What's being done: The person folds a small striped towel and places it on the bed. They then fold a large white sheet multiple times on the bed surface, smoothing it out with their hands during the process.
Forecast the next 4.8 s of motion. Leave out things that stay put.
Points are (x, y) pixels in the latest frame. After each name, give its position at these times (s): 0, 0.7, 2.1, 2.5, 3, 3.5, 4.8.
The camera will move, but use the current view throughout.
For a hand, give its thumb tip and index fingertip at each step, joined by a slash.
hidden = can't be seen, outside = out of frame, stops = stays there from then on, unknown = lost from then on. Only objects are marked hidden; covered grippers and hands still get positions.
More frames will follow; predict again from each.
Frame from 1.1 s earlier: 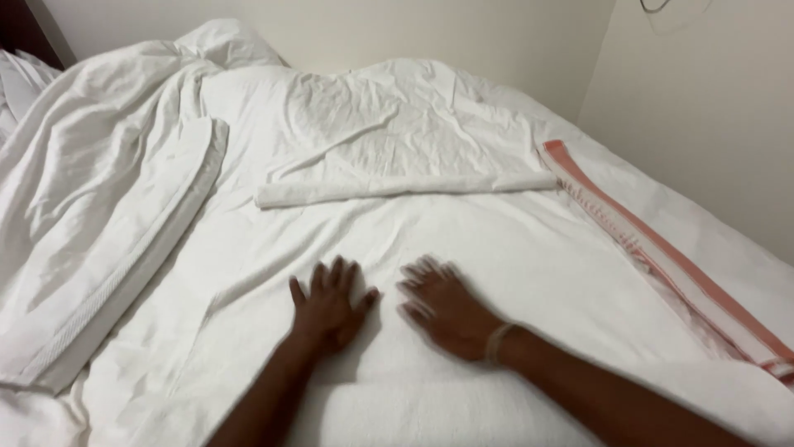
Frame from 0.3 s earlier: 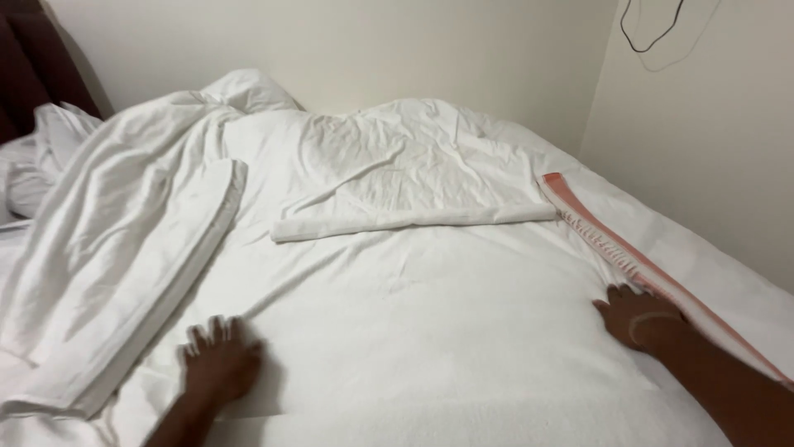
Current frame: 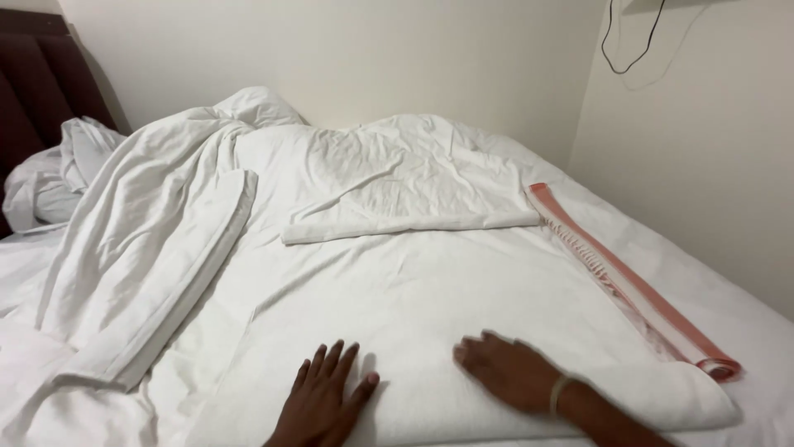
large white sheet: (459, 397) (454, 415) outside outside outside outside outside
left hand: (373, 375)/(350, 345) outside/(251, 412) outside outside outside outside outside
right hand: (464, 365)/(460, 351) outside/(600, 394) outside outside outside outside outside

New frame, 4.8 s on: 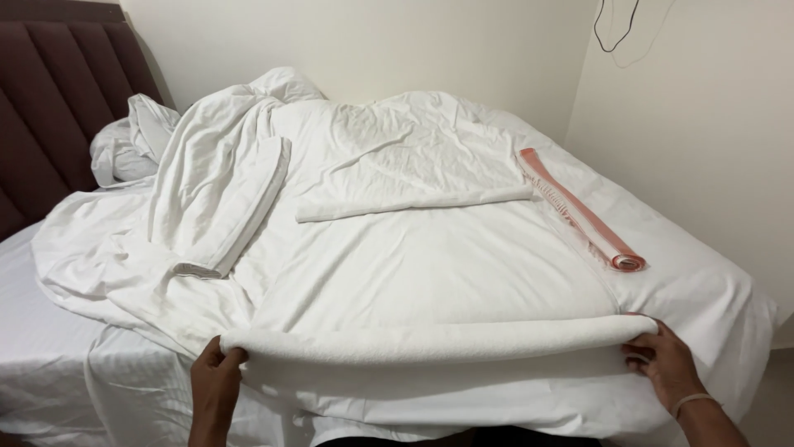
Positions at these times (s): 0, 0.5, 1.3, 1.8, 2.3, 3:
large white sheet: (440, 340) (442, 328) (447, 307) stops
left hand: (243, 351)/(246, 342) (260, 337)/(257, 342) (266, 311)/(242, 339) (266, 318)/(226, 324) (418, 339)/(394, 292) (417, 345)/(400, 295)
right hand: (638, 337)/(628, 321) (624, 313)/(623, 325) (610, 291)/(631, 303) (617, 281)/(641, 280) (396, 313)/(400, 289) (606, 291)/(612, 281)

